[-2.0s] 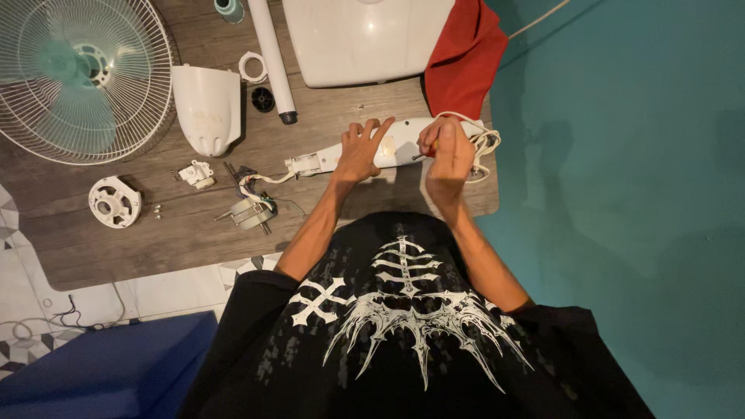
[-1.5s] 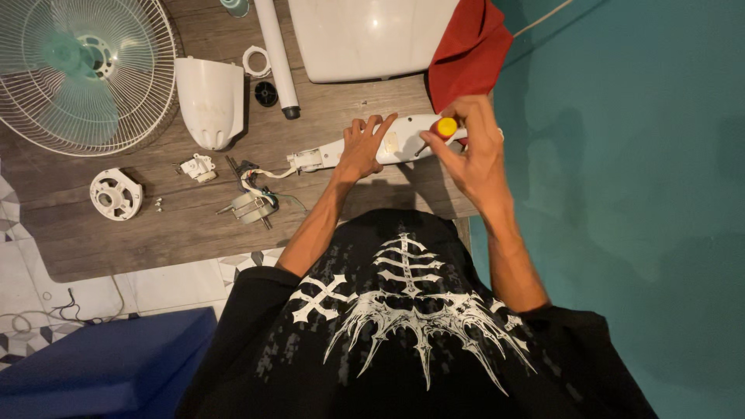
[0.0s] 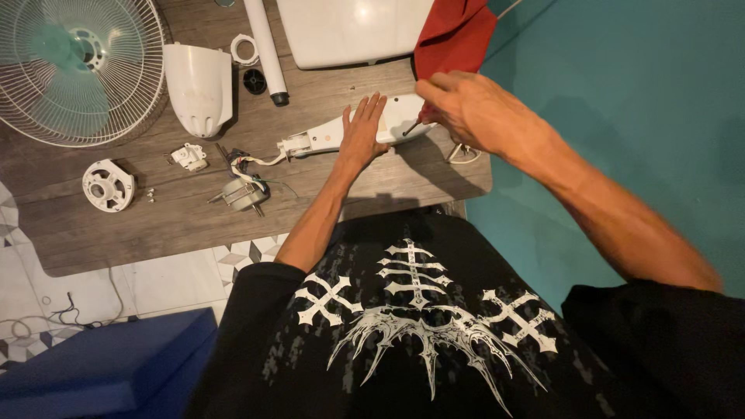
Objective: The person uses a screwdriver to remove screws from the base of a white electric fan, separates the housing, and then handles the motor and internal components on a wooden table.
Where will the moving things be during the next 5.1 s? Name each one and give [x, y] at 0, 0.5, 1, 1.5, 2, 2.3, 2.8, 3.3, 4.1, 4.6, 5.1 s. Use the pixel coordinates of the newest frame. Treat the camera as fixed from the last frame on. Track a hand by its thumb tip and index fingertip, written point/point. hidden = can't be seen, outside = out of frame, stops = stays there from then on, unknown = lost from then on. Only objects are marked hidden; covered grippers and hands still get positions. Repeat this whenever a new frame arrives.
right hand: [424, 119]/[432, 99] [419, 99]/[445, 83] [454, 118]/[425, 103] [415, 101]/[432, 78] [421, 116]/[409, 84] [412, 99]/[440, 87] [449, 119]/[413, 111] [413, 100]/[427, 81] [420, 113]/[439, 92] [443, 122]/[413, 84] [428, 109]/[438, 93]

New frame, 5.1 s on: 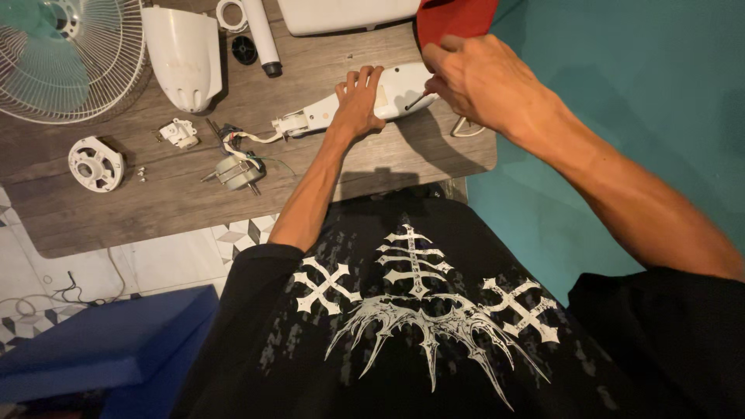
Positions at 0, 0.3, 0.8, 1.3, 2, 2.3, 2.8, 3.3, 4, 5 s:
right hand: [430, 86]/[441, 67] [452, 102]/[416, 88] [419, 88]/[431, 66] [449, 103]/[415, 72] [459, 109]/[416, 80] [426, 92]/[446, 59] [450, 103]/[425, 85] [424, 77]/[455, 58] [442, 94]/[428, 64] [425, 89]/[451, 60]

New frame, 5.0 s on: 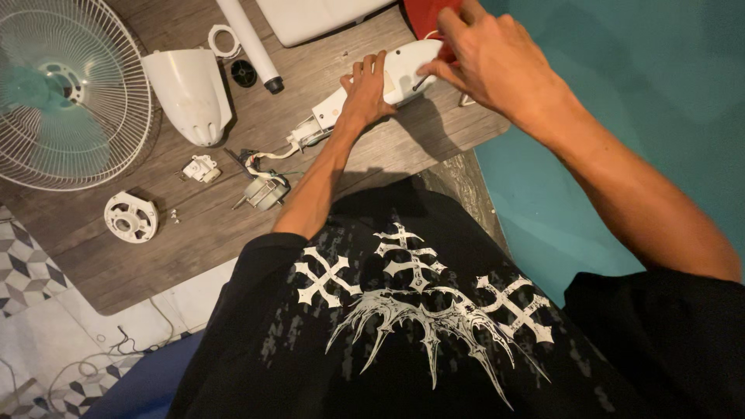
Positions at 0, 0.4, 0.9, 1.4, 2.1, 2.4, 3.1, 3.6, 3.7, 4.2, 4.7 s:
red screwdriver with yellow cap: [441, 58] [446, 63] [480, 45] [461, 61] [476, 60] [458, 67] [486, 40] [476, 57] [477, 52] [486, 52] [472, 44]
long white plastic housing cover: [383, 80] [388, 73] [397, 71] [395, 67] [401, 66] [400, 69] [397, 70] [402, 69] stops
white fan switch housing with wiring and cord: [387, 90] [390, 85] [399, 83] [397, 81] [402, 83] [402, 86] [400, 80] [405, 77] stops
left hand: [393, 116]/[383, 53] [400, 109]/[390, 46] [409, 107]/[400, 44] [406, 105]/[401, 39] [411, 96]/[411, 32] [410, 99]/[413, 36] [407, 102]/[398, 38] [416, 105]/[400, 40] stops
right hand: [430, 71]/[452, 35] [444, 62]/[457, 43] [470, 41]/[495, 21] [505, 68]/[457, 58] [486, 57]/[501, 51] [474, 73]/[461, 58] [470, 45]/[503, 20] [456, 66]/[479, 40] [460, 60]/[497, 18] [476, 64]/[490, 30] [471, 55]/[497, 2]

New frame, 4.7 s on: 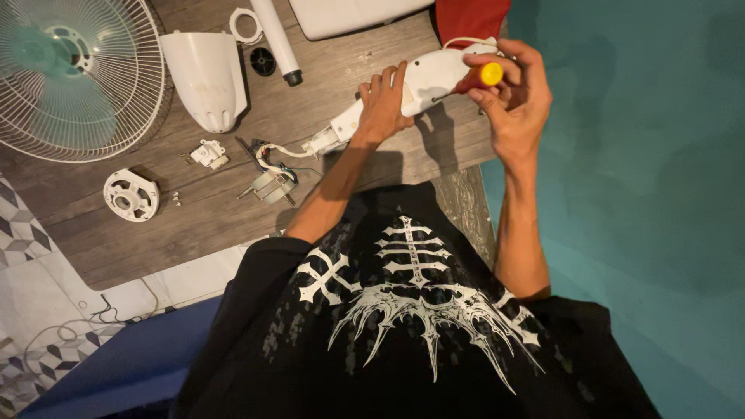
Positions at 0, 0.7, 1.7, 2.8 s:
red screwdriver with yellow cap: [471, 80] [491, 74] [512, 78] [479, 56]
left hand: [410, 125]/[402, 62] [414, 123]/[404, 59] [414, 127]/[419, 59] [406, 130]/[391, 68]
right hand: [470, 90]/[499, 44] [483, 73]/[521, 45] [498, 61]/[525, 39] [509, 32]/[485, 13]

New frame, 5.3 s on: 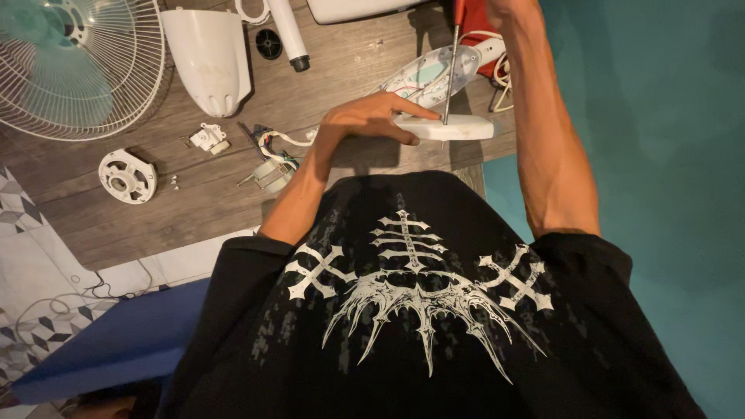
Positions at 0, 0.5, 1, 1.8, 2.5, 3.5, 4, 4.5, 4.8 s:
red screwdriver with yellow cap: hidden hidden [533, 28] [476, 59] [453, 47] [422, 69] [432, 53] [428, 63] [446, 64]
long white plastic housing cover: [419, 126] [424, 127] [384, 91] [378, 90] [366, 74] [353, 81] [347, 80] stops
white fan switch housing with wiring and cord: [417, 84] [417, 84] [417, 84] [412, 110] [409, 108] [408, 104] stops
left hand: [412, 147]/[435, 119] [406, 147]/[432, 121] [393, 128]/[404, 81] [370, 89]/[380, 71] [359, 55]/[353, 62] [347, 57]/[339, 60] [340, 58]/[334, 62] [339, 62]/[332, 67] [335, 60]/[327, 62]

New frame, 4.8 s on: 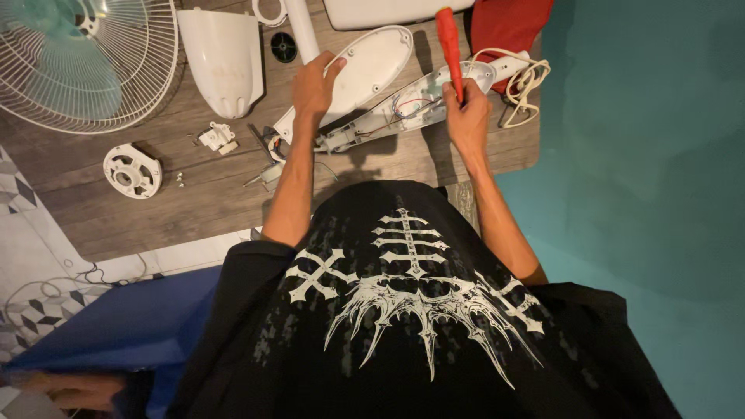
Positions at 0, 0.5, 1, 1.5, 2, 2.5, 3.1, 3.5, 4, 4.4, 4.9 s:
red screwdriver with yellow cap: [454, 68] [508, 52] [448, 64] [451, 71] [508, 58] [572, 71] [524, 90] [479, 100] [474, 101] [460, 103] [451, 103]
long white plastic housing cover: [350, 79] [351, 77] [365, 86] [362, 91] [368, 88] [365, 75] [340, 75] stops
white fan switch housing with wiring and cord: [410, 106] [410, 105] [412, 109] [414, 127] [414, 120] [413, 104] [398, 102] [389, 104] [385, 107] stops
left hand: [344, 60]/[336, 62] [351, 85]/[350, 66] [364, 103]/[371, 83] [365, 101]/[375, 87] [372, 113]/[378, 75] [372, 98]/[378, 74] [400, 108]/[397, 103] [389, 117]/[389, 101] stops
right hand: [449, 84]/[452, 88] [494, 49]/[495, 51] [441, 71]/[443, 59] [446, 79]/[448, 76] [501, 55]/[498, 65] [569, 61]/[554, 68] [508, 88]/[522, 84] [461, 99]/[471, 94] [455, 103]/[462, 98] [440, 107]/[447, 102] [433, 110]/[438, 104]

